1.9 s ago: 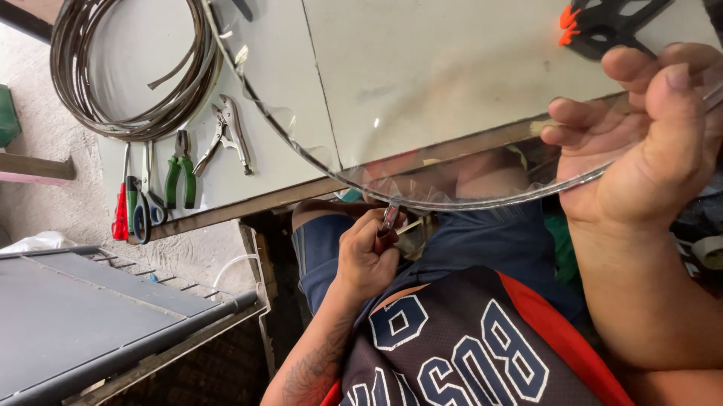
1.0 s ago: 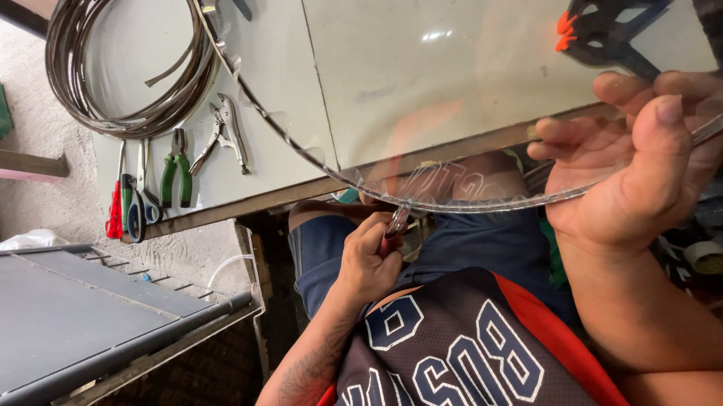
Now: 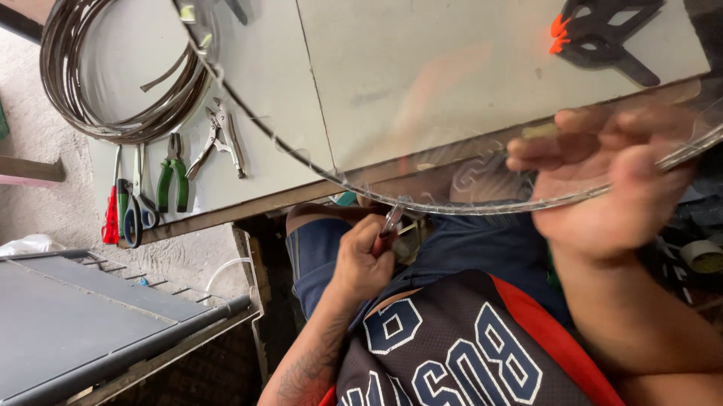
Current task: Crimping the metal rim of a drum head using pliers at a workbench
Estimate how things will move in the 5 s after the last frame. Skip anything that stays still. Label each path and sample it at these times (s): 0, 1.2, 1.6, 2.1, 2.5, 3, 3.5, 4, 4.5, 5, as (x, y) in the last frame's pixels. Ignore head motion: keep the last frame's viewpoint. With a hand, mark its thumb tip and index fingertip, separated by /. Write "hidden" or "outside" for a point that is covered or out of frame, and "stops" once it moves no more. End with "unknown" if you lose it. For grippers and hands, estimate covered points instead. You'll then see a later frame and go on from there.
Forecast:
clear drum head with metal rim: (465, 56) (456, 51) (461, 49) (463, 49) (461, 51) (461, 50) (466, 48) (457, 42) (449, 44) (457, 43)
red-handled pliers: (386, 230) (378, 216) (383, 220) (381, 219) (387, 222) (382, 218) (390, 226) stops
left hand: (378, 252)/(374, 253) (381, 240)/(389, 227) (377, 243)/(380, 242) (373, 248)/(366, 248) (379, 244)/(372, 247) (383, 239)/(399, 222) (383, 245)/(373, 249) (388, 234)/(382, 242) (385, 233)/(380, 240) (387, 241)/(382, 243)
right hand: (629, 153)/(626, 123) (692, 76)/(694, 42) (691, 59)/(684, 37) (675, 66)/(674, 45) (669, 71)/(672, 48) (651, 84)/(660, 65) (624, 80)/(634, 62) (594, 81)/(591, 79) (578, 86)/(583, 80) (580, 90)/(585, 84)

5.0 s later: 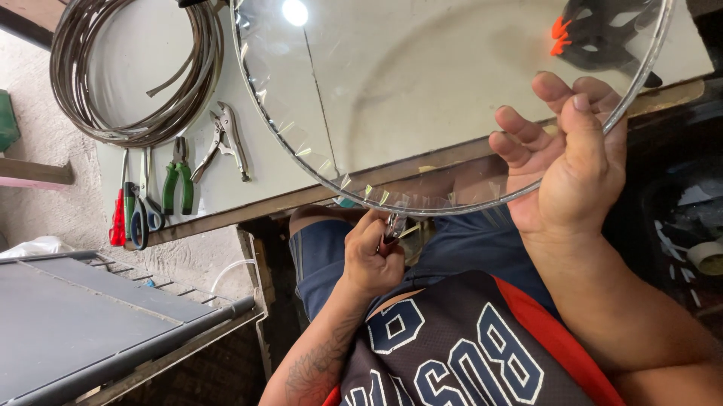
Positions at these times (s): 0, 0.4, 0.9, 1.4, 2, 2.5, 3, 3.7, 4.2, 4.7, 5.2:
clear drum head with metal rim: (452, 54) (474, 54) (452, 63) (456, 58) (467, 54) (471, 50) (477, 49) (477, 51) (471, 49) (450, 44) (381, 143)
red-handled pliers: (390, 235) (394, 226) (374, 230) (388, 230) (392, 227) (390, 221) (393, 225) (400, 222) (403, 221) (379, 223) (393, 224)
left hand: (387, 246)/(382, 249) (391, 250)/(400, 242) (360, 244)/(362, 248) (381, 251)/(375, 252) (383, 249)/(376, 252) (386, 245)/(385, 245) (387, 251)/(383, 253) (395, 249)/(388, 252) (394, 247)/(391, 249) (387, 259)/(394, 251) (398, 258)/(414, 248)
right hand: (573, 99)/(578, 93) (611, 112)/(629, 94) (709, 62)/(692, 28) (674, 51)/(672, 34) (684, 57)/(679, 42) (691, 76)/(689, 52) (675, 84)/(674, 63) (638, 95)/(648, 74) (611, 102)/(620, 83) (519, 131)/(527, 128) (458, 209)/(448, 199)

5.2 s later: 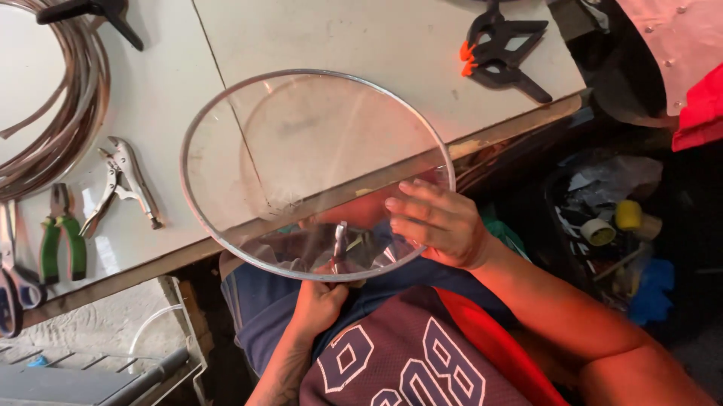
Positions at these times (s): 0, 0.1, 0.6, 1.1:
clear drum head with metal rim: (317, 174) (318, 173) (315, 169) (359, 108)
red-handled pliers: (339, 249) (338, 246) (331, 245) (303, 256)
left hand: (348, 285)/(364, 272) (346, 276)/(361, 260) (340, 280)/(358, 267) (324, 285)/(325, 281)
right hand: (407, 235)/(395, 225) (406, 232)/(399, 225) (395, 227)/(391, 220) (399, 200)/(378, 181)

